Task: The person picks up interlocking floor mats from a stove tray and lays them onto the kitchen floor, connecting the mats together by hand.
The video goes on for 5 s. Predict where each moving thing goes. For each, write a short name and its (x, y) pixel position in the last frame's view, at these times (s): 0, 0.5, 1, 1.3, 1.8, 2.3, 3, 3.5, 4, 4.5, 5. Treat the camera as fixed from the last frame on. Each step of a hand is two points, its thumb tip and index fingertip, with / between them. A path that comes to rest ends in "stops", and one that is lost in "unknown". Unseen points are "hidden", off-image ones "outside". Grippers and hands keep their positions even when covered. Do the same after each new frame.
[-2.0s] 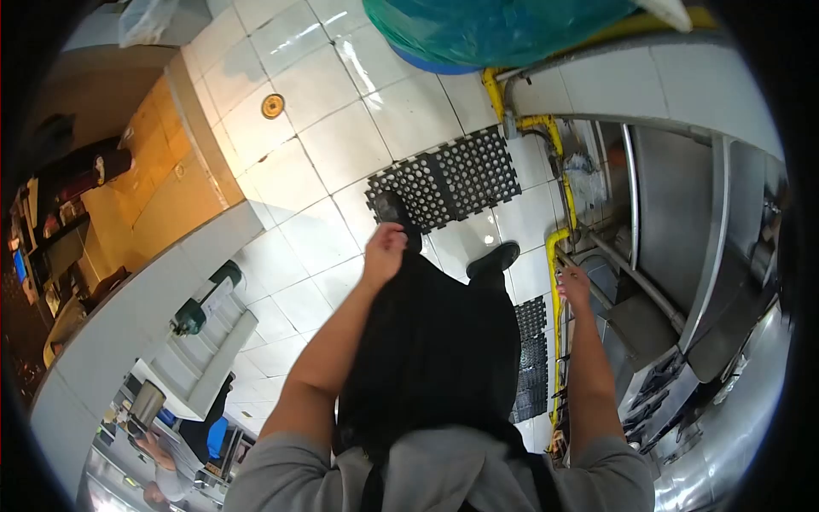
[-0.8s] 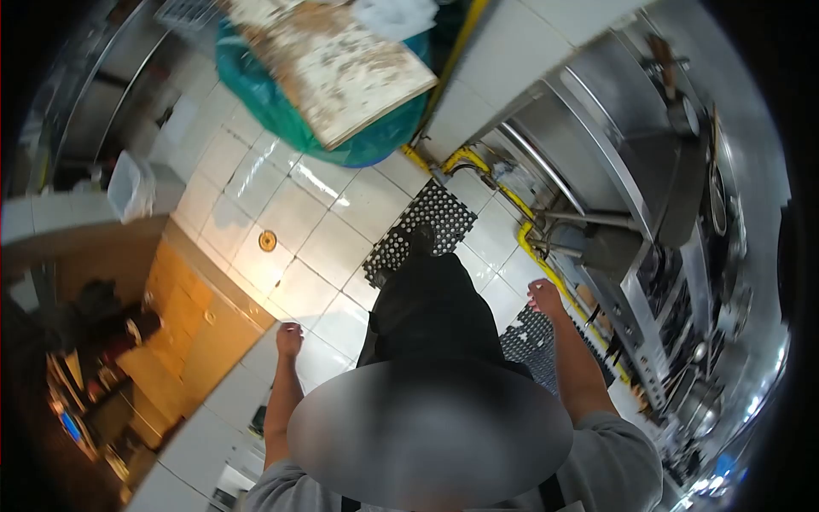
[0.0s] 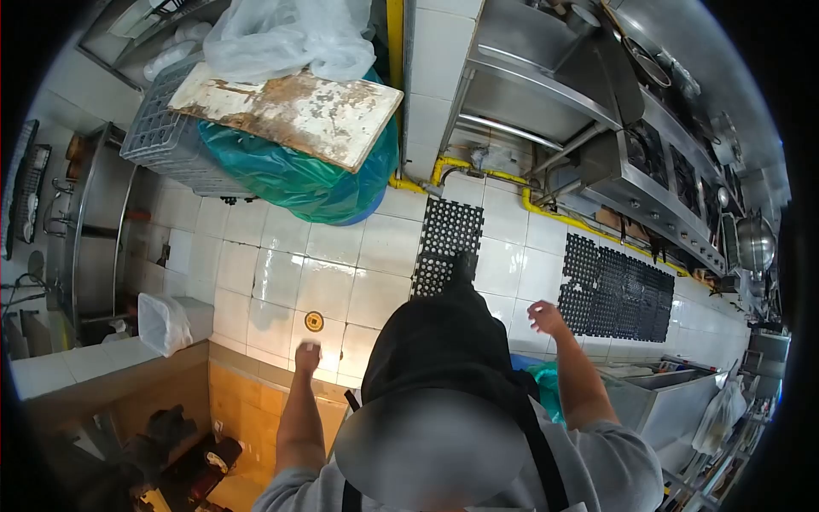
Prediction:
left hand: (318, 345)/(317, 345) (303, 386)/(304, 386) (296, 355)/(294, 354) (305, 355)/(304, 354) (298, 370)/(298, 369) (285, 322)/(284, 319) (330, 180)/(318, 168) (343, 176)/(325, 190) (397, 176)/(376, 173) (358, 245)/(345, 247) (382, 383)/(382, 386)
right hand: (529, 310)/(529, 310) (513, 337)/(516, 337) (519, 375)/(521, 375) (517, 381)/(518, 380) (506, 375)/(508, 374) (518, 354)/(519, 356) (568, 245)/(567, 249) (554, 237)/(552, 241) (563, 270)/(560, 275) (552, 239)/(549, 242) (556, 306)/(556, 304)

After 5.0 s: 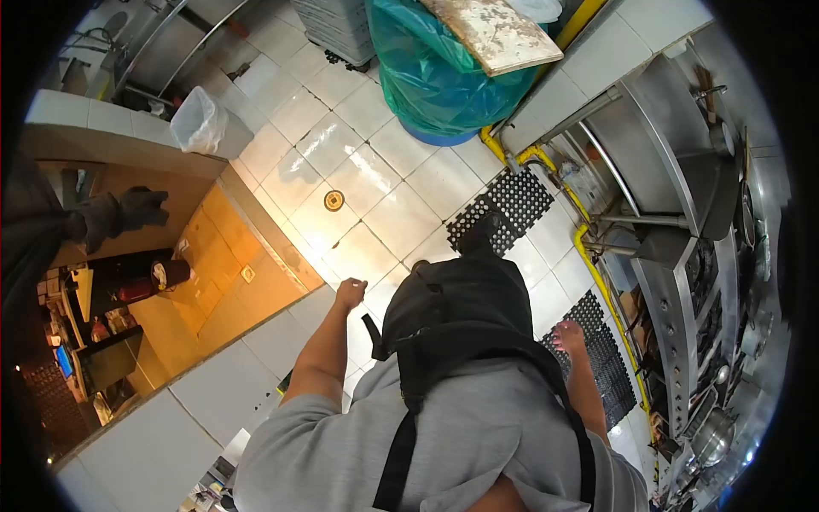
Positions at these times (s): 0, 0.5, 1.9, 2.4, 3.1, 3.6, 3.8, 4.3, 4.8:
left hand: (365, 281)/(362, 285) (357, 281)/(356, 284) (523, 253)/(516, 252) (610, 260)/(604, 257) (637, 356)/(635, 351) (652, 375)/(651, 370) (655, 391)/(654, 386) (653, 415)/(652, 413) (644, 435)/(645, 433)
right hand: (558, 324)/(558, 324) (568, 325)/(566, 324) (546, 411)/(538, 414) (578, 395)/(573, 396) (549, 421)/(542, 418) (594, 441)/(587, 439) (601, 441)/(594, 439) (615, 463)/(611, 462) (633, 478)/(630, 478)

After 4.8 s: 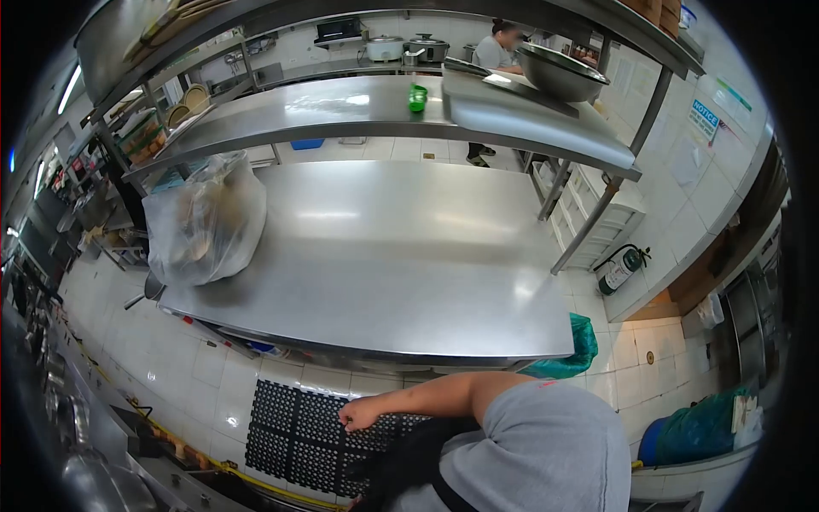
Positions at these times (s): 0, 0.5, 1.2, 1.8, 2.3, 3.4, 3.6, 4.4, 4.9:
black perforated interlocking mat tile: outside outside outside outside outside (418, 439) (446, 430) (596, 418) (658, 391)
black perforated interlocking mat tile: hidden hidden hidden hidden hidden outside outside outside (636, 479)
left hand: (356, 484)/(360, 486) (281, 493)/(283, 492) outside outside outside (405, 444)/(422, 429) (447, 429)/(463, 412) (602, 404)/(605, 397) (664, 380)/(666, 374)
right hand: (347, 430)/(346, 424) (264, 452)/(266, 450) outside outside outside outside outside outside (634, 492)/(632, 495)

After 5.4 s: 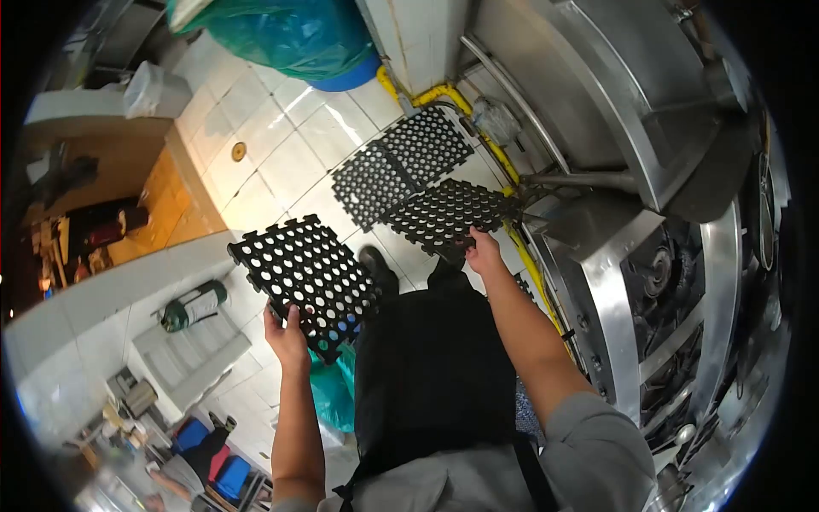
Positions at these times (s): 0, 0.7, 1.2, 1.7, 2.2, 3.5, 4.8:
black perforated interlocking mat tile: (306, 282) (382, 227) (384, 227) (384, 226) (380, 225) (375, 230) (224, 291)
black perforated interlocking mat tile: (449, 216) (453, 203) (450, 203) (464, 205) (466, 206) (470, 189) (470, 189)
left hand: (295, 307)/(283, 295) (370, 246)/(362, 236) (375, 245)/(366, 234) (374, 243)/(366, 232) (370, 244)/(363, 233) (367, 249)/(359, 238) (218, 310)/(210, 311)
right hand: (470, 226)/(471, 227) (453, 211)/(455, 210) (450, 211)/(451, 214) (472, 223)/(471, 226) (476, 224)/(476, 227) (467, 238)/(478, 242) (439, 20)/(439, 26)

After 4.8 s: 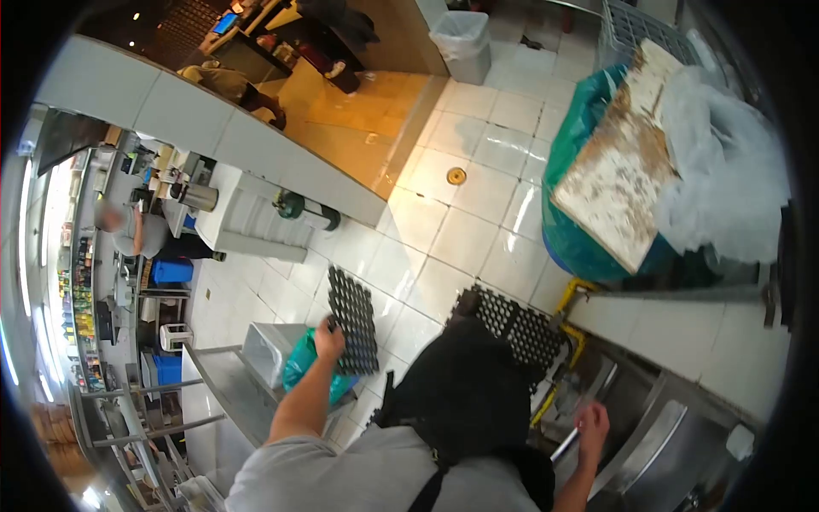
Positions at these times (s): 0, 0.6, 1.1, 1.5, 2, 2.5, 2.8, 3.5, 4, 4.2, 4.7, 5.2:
black perforated interlocking mat tile: (353, 321) (412, 282) (395, 280) (398, 265) (408, 300) (395, 347) (378, 373) (447, 374) (450, 371) stops
left hand: (339, 327)/(332, 315) (391, 297)/(390, 281) (381, 290)/(387, 277) (378, 285)/(387, 271) (378, 307)/(379, 290) (371, 341)/(377, 328) (361, 367)/(366, 356) (427, 369)/(430, 363) (428, 367)/(430, 364) (429, 366)/(430, 363) (430, 364)/(425, 355) (370, 394)/(366, 381)
right hand: (590, 409)/(589, 405) (582, 419)/(577, 419) (549, 416)/(545, 420) (537, 410)/(535, 413) (545, 431)/(545, 430) (492, 507)/(509, 506) (475, 498)/(493, 498) outside (487, 499)/(502, 496) (487, 498)/(502, 496) (498, 510)/(509, 508) (485, 500)/(499, 498)

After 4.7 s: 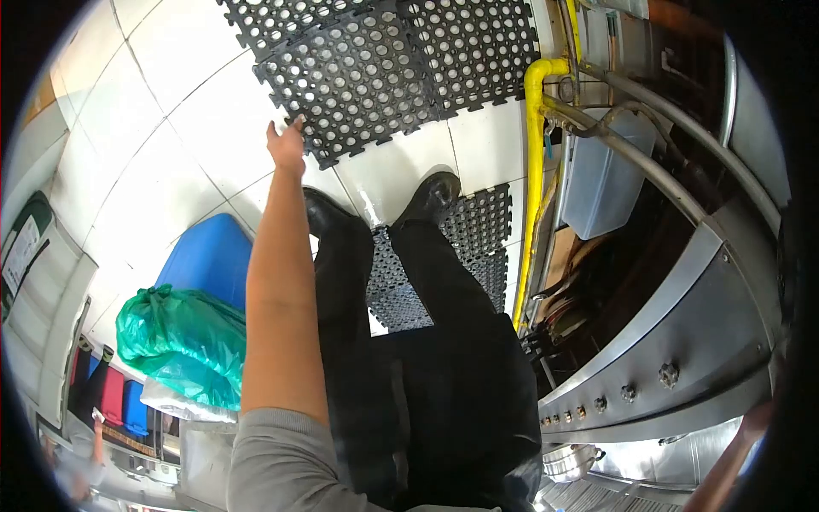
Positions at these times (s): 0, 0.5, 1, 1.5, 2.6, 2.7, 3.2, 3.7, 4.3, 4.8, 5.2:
left hand: (300, 122)/(277, 124) (264, 332)/(229, 316) (178, 481)/(129, 440) unknown

